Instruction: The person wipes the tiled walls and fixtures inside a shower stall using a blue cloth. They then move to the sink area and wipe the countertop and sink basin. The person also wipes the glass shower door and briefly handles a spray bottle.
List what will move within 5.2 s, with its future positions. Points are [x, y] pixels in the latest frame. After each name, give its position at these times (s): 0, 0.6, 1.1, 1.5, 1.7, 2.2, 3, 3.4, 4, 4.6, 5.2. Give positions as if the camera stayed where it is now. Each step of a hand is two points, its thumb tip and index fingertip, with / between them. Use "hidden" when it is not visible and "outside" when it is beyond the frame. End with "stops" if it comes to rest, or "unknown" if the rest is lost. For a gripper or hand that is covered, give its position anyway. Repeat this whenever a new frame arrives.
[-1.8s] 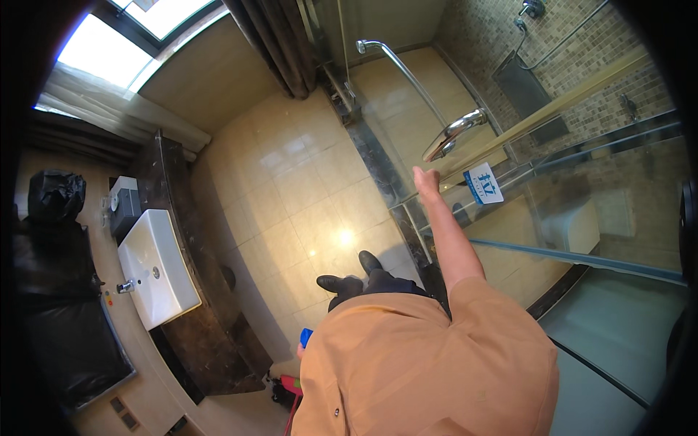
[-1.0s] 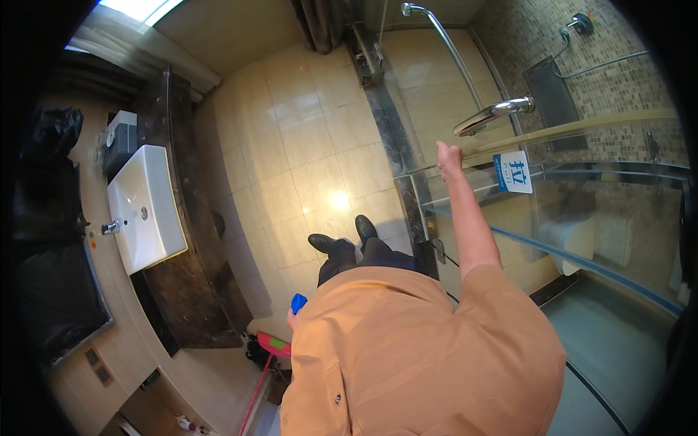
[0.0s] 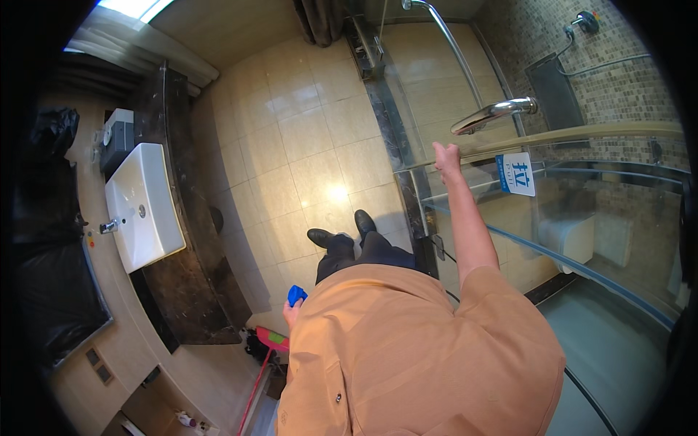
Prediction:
blue cloth: [296, 294] [291, 297] [271, 274] [251, 218] [251, 184] [295, 140] [306, 159] [311, 184] [320, 218] stops
left hand: [298, 297]/[296, 296] [292, 298]/[290, 296] [275, 274]/[274, 273] [247, 217]/[248, 213] [252, 187]/[254, 183] [281, 144]/[295, 141] [287, 170]/[298, 166] [305, 198]/[310, 182] [307, 213]/[305, 209] stops
right hand: [434, 142]/[442, 145] [428, 145]/[440, 146] [436, 147]/[440, 154] [446, 152]/[456, 158] [427, 155]/[435, 158] [302, 153]/[309, 148] [298, 170]/[304, 167] [312, 191]/[316, 185] unknown

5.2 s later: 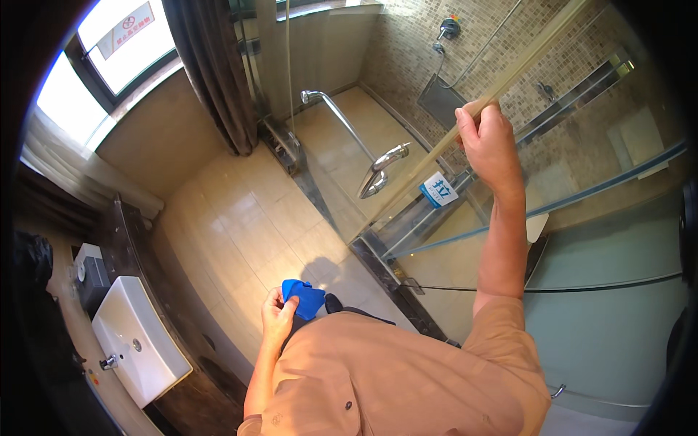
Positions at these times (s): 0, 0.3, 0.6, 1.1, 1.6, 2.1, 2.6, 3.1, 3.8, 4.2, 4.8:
left hand: [296, 297]/[291, 296] [295, 299]/[291, 299] [296, 302]/[293, 299] [293, 308]/[291, 304] [296, 311]/[293, 310] [298, 309]/[296, 307] [294, 307]/[290, 305] [291, 304]/[287, 305] stops
right hand: [459, 113]/[469, 115] [425, 151]/[435, 145] [408, 172]/[412, 174] [405, 179]/[411, 175] [398, 183]/[406, 179] [393, 185]/[399, 184] [392, 188]/[396, 189] [408, 172]/[418, 166] [477, 93]/[488, 94] stops

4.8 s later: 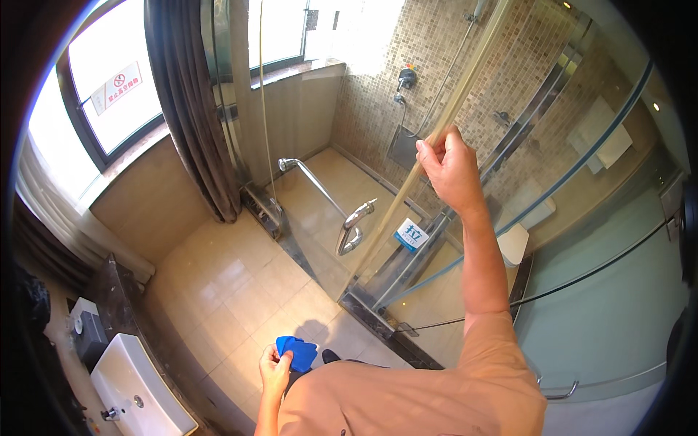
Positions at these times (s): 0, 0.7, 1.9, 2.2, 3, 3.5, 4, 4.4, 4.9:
blue cloth: [297, 353] [301, 349] [296, 346] [302, 344] [278, 363] [217, 417] outside outside outside
left hand: [290, 352]/[285, 353] [292, 348]/[288, 349] [288, 346]/[285, 348] [296, 346]/[297, 339] [270, 379]/[268, 369] [211, 421]/[206, 416] outside outside outside
right hand: [418, 144]/[432, 148] [439, 113]/[449, 115] [419, 196]/[421, 186] [334, 329]/[327, 313] [282, 361]/[275, 355] [222, 420]/[217, 414] outside/[224, 433] [231, 411]/[231, 405] [243, 410]/[242, 403]

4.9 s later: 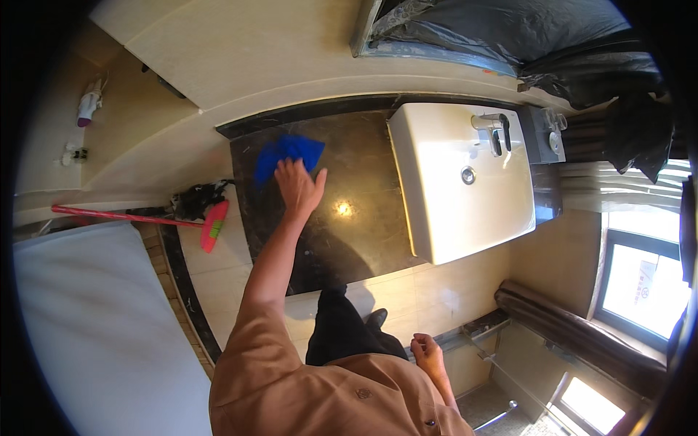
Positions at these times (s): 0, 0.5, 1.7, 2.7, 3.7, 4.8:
blue cloth: [290, 156] [377, 177] [341, 281] [408, 330] [303, 383] [381, 313]
left hand: [325, 171]/[299, 155] [398, 212]/[389, 192] [342, 277]/[342, 272] [398, 330]/[397, 322] [277, 377]/[277, 356] [365, 325]/[353, 289]
right hand: [413, 343]/[415, 337] [421, 346]/[423, 341] [410, 296]/[411, 287] [413, 331]/[406, 320] [335, 359]/[329, 334] [397, 315]/[395, 291]

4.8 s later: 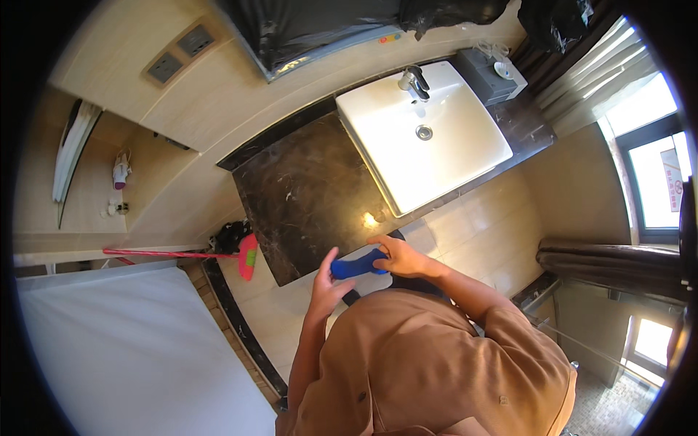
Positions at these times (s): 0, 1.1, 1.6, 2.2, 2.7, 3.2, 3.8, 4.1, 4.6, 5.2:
blue cloth: [359, 264] [419, 176] [410, 199] [407, 193] [410, 189] [405, 196] stops
left hand: [351, 281]/[335, 251] [358, 241]/[354, 238] [342, 259]/[340, 256] [314, 309]/[315, 306] [308, 346]/[314, 345] [304, 332]/[310, 339] [294, 312]/[304, 316] [297, 306]/[300, 307] [240, 263]/[243, 272] [222, 224]/[225, 226]
right hand: [377, 265]/[371, 244] [398, 209]/[403, 175] [405, 232]/[403, 194] [399, 208]/[405, 172] [394, 201]/[407, 164] [387, 234]/[387, 216] [395, 255]/[401, 258] [376, 257]/[383, 259] [386, 255]/[389, 261] [371, 302]/[374, 298]

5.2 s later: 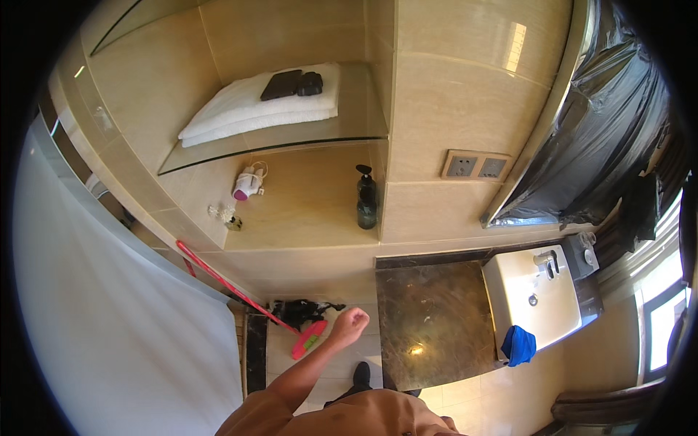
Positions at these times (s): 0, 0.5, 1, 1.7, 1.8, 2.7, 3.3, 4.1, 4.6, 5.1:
small black device: [311, 83] [311, 83] [311, 83] [332, 79] [332, 79] [334, 77] [361, 259] [402, 406] [407, 402] [409, 406]
left hand: [368, 318]/[366, 319] [382, 355]/[386, 354] [351, 337]/[347, 335] [339, 90]/[333, 66] [337, 85]/[331, 64] [334, 80]/[331, 71] [359, 276]/[371, 258] [404, 393]/[415, 399] [398, 398]/[410, 388] [397, 413]/[413, 391]
right hand: [425, 422]/[426, 419] [421, 420]/[420, 419] [408, 423]/[409, 420] [385, 429]/[386, 428] [380, 430]/[383, 429] [375, 432]/[368, 432] [420, 401]/[431, 394] [404, 423]/[431, 406] [415, 424]/[429, 408] [421, 433]/[433, 414]

